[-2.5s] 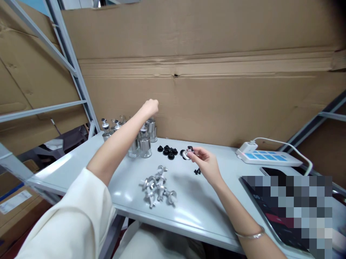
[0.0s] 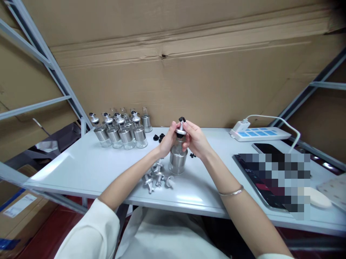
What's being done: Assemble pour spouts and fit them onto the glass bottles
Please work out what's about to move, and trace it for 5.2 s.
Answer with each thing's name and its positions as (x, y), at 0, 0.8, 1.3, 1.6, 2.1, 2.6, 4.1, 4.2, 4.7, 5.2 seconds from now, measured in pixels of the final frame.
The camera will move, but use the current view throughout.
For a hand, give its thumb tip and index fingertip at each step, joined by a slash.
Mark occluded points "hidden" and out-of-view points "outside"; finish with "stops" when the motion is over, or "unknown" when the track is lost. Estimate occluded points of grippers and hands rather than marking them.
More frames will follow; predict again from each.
silver pour spout with black cap and stopper: (181, 129) (182, 132) (181, 132) (181, 133) (180, 133) (180, 134) (181, 139) (181, 139) (182, 138) (176, 125)
glass bottle with steel sleeve: (178, 158) (177, 159) (177, 159) (178, 158) (178, 159) (177, 160) (179, 162) (179, 163) (180, 163) (175, 148)
left hand: (176, 118)/(187, 134) (179, 122)/(186, 142) (180, 124)/(186, 141) (182, 127)/(185, 138) (181, 130)/(184, 143) (182, 132)/(183, 139) (181, 141)/(183, 143) (181, 141)/(183, 142) (181, 138)/(181, 141) (174, 124)/(180, 126)
right hand: (182, 122)/(176, 127) (179, 128)/(178, 132) (177, 127)/(178, 132) (177, 128)/(178, 132) (177, 129)/(175, 132) (177, 131)/(175, 133) (179, 142)/(181, 138) (179, 142)/(181, 138) (181, 141)/(180, 137) (177, 135)/(175, 123)

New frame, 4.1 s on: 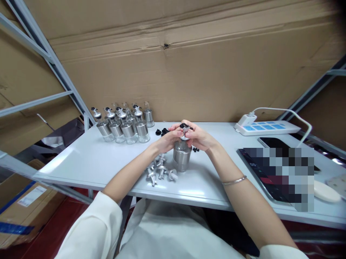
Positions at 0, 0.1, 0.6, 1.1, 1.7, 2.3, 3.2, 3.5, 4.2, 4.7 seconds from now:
silver pour spout with black cap and stopper: (184, 132) (185, 132) (185, 132) (179, 119) (145, 107) (139, 118) (140, 114) stops
glass bottle with steel sleeve: (182, 156) (182, 156) (183, 156) (178, 142) (147, 130) (141, 131) stops
glass bottle with steel sleeve: hidden hidden hidden hidden hidden hidden hidden hidden (107, 110) (121, 133)
steel-sleeved glass bottle with spout: (142, 129) (142, 129) (142, 129) (142, 129) (139, 119) (138, 112) (139, 107) stops
left hand: (185, 135)/(187, 136) (184, 134)/(186, 136) (185, 132)/(184, 135) (177, 117)/(183, 120) (142, 106)/(148, 107) (137, 116)/(140, 118) (132, 114)/(129, 110) (128, 102)/(124, 99) (96, 80)/(92, 76) (118, 116)/(114, 113)
right hand: (183, 135)/(184, 132) (182, 135)/(184, 131) (184, 134)/(183, 130) (181, 128)/(178, 116) (142, 134)/(145, 117) (138, 135)/(140, 126) (139, 133)/(143, 124) stops

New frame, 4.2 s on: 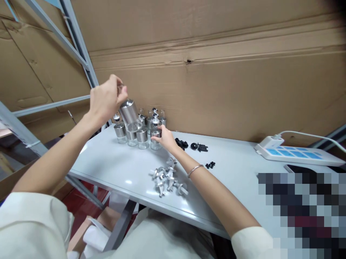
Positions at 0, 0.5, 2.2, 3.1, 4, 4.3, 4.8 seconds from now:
glass bottle with steel sleeve: (129, 114) (136, 136) (143, 135) stops
glass bottle with steel sleeve: hidden hidden hidden (117, 90) (126, 136) (130, 134) (131, 133)
steel-sleeved glass bottle with spout: (131, 135) (131, 135) (131, 135) (131, 135) (131, 135) (134, 123) (135, 120)
steel-sleeved glass bottle with spout: (142, 135) (144, 131) (144, 121) stops
left hand: (125, 87)/(121, 83) (135, 120)/(132, 116) (136, 112)/(137, 109) (102, 60)/(100, 59) (126, 122)/(125, 123) (127, 120)/(125, 118) (111, 104)/(125, 111)

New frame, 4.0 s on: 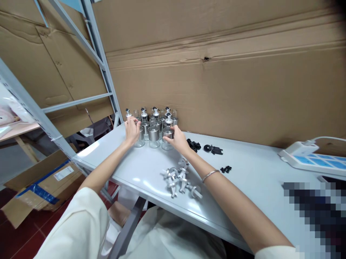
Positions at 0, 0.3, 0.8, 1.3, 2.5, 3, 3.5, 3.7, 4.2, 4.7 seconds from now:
steel-sleeved glass bottle with spout: (130, 123) (130, 123) (130, 123) (135, 125) (138, 118) stops
steel-sleeved glass bottle with spout: (145, 128) (147, 121) stops
left hand: (139, 121)/(138, 121) (140, 118)/(137, 117) (125, 102)/(137, 110) (126, 107)/(129, 111) (137, 127)/(135, 123) (146, 138)/(128, 122) (136, 126)/(126, 120) (158, 135)/(159, 131) (216, 164)/(222, 158) (203, 163)/(206, 162)
right hand: (164, 137)/(169, 130) (164, 137)/(169, 130) (164, 137)/(169, 130) (164, 137)/(169, 130) (164, 138)/(170, 126) (160, 138)/(169, 125) (167, 139)/(171, 126) (175, 148)/(169, 142) (195, 165)/(188, 163) (199, 171)/(197, 174)

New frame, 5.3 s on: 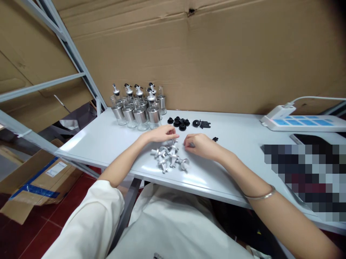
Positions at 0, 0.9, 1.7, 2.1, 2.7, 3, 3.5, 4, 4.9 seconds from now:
silver pour spout body: (172, 142) (178, 131) (190, 137) (192, 140) (193, 138) stops
left hand: (179, 137)/(173, 138) (180, 135)/(182, 133) (192, 148)/(196, 137) (192, 152)/(196, 143) (191, 148)/(196, 143) (191, 148)/(196, 142) stops
right hand: (187, 148)/(187, 152) (189, 132)/(190, 136) (192, 129)/(192, 135) (190, 133)/(192, 141) (194, 133)/(195, 139) (197, 130)/(197, 135) (212, 137)/(210, 139) (213, 139)/(212, 140) (217, 154)/(217, 154)

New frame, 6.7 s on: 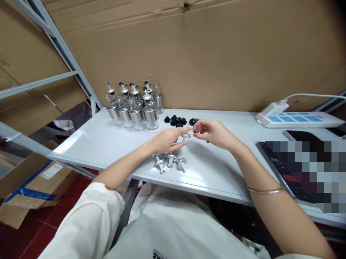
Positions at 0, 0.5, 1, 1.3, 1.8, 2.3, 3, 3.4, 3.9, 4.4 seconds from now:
small black spout cap: (195, 132) (194, 124) (195, 123) (194, 123) (194, 124) (193, 124) (195, 127) stops
right hand: (193, 134)/(196, 133) (196, 123)/(195, 122) (195, 124)/(198, 119) (194, 125)/(198, 122) (193, 126)/(197, 123) (193, 128)/(196, 124) (196, 125)/(192, 126) (197, 127)/(193, 127) stops

